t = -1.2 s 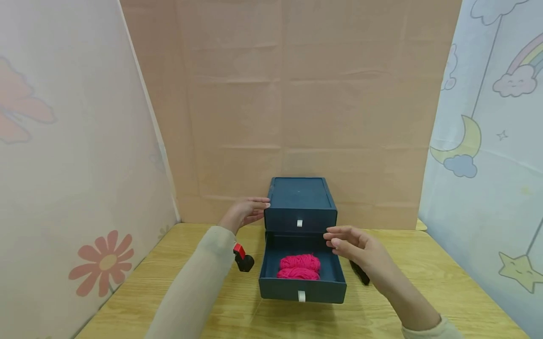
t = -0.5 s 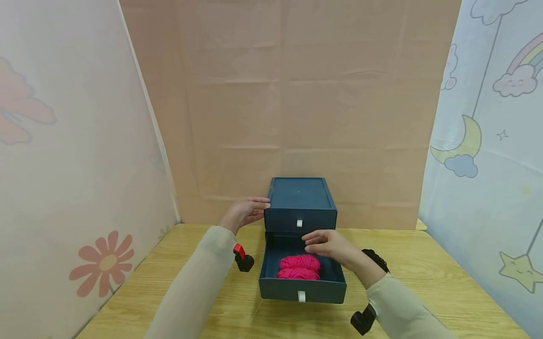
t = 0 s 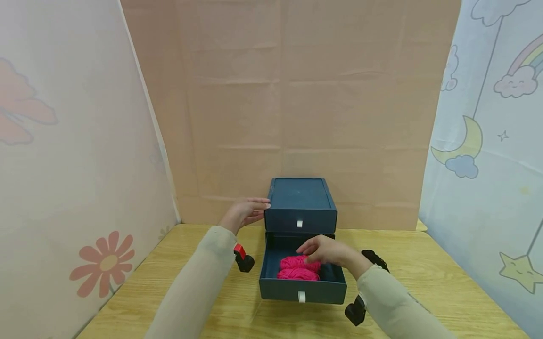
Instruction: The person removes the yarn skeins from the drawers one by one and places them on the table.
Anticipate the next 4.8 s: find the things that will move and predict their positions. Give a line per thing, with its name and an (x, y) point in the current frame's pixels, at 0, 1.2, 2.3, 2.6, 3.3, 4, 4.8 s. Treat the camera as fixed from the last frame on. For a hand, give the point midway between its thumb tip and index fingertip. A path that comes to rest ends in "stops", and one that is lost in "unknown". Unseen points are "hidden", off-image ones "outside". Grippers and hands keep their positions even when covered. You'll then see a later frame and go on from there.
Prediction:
pink yarn skein: (299, 263) (299, 251) (355, 215) (377, 226) (397, 257) (399, 271) (397, 270)
right hand: (307, 261) (308, 252) (366, 218) (388, 228) (406, 258) (406, 275) (405, 271)

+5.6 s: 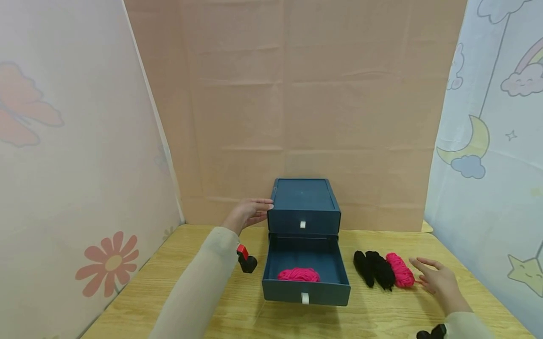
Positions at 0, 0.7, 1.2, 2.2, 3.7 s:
pink yarn skein: (299, 276) (299, 276) (299, 276) (298, 275) (301, 262)
right hand: (421, 261) (379, 222) (320, 249) (302, 276) (309, 260)

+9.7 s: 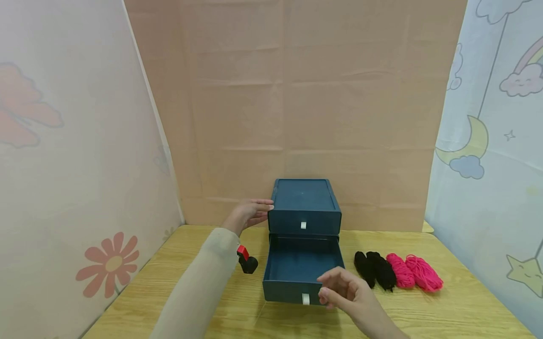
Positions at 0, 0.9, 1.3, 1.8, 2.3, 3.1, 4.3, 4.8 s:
blue drawer with white tab: (305, 278) (305, 277) (306, 276) (306, 271) (306, 260) (303, 248) stops
right hand: (327, 289) (309, 307) (309, 306) (308, 298) (308, 280) (307, 254) (312, 264) (310, 269)

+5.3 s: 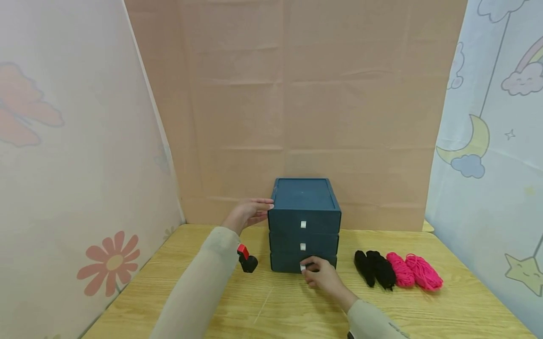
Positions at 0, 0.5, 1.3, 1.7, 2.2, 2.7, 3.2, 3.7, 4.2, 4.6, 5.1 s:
blue drawer with white tab: (303, 264) (303, 264) (302, 272) (302, 280) (304, 289) (304, 298) stops
yellow yarn skein: hidden hidden (302, 261) (302, 269) (303, 281) (304, 289) stops
right hand: (305, 271) (306, 273) (306, 290) (307, 304) (309, 321) (310, 335) outside (310, 337) (314, 278) (312, 272) (304, 282)

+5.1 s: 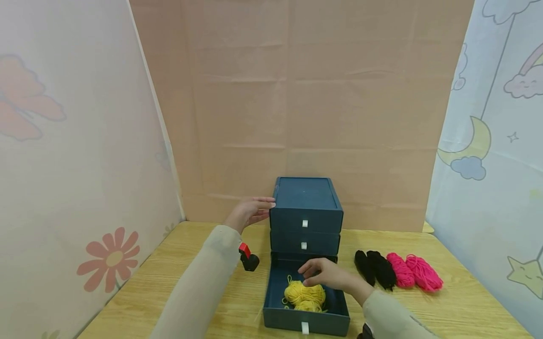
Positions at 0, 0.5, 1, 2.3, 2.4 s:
yellow yarn skein: (305, 292) (304, 293) (305, 294) (319, 260) (326, 257)
right hand: (305, 282) (306, 291) (309, 294) (327, 257) (335, 253)

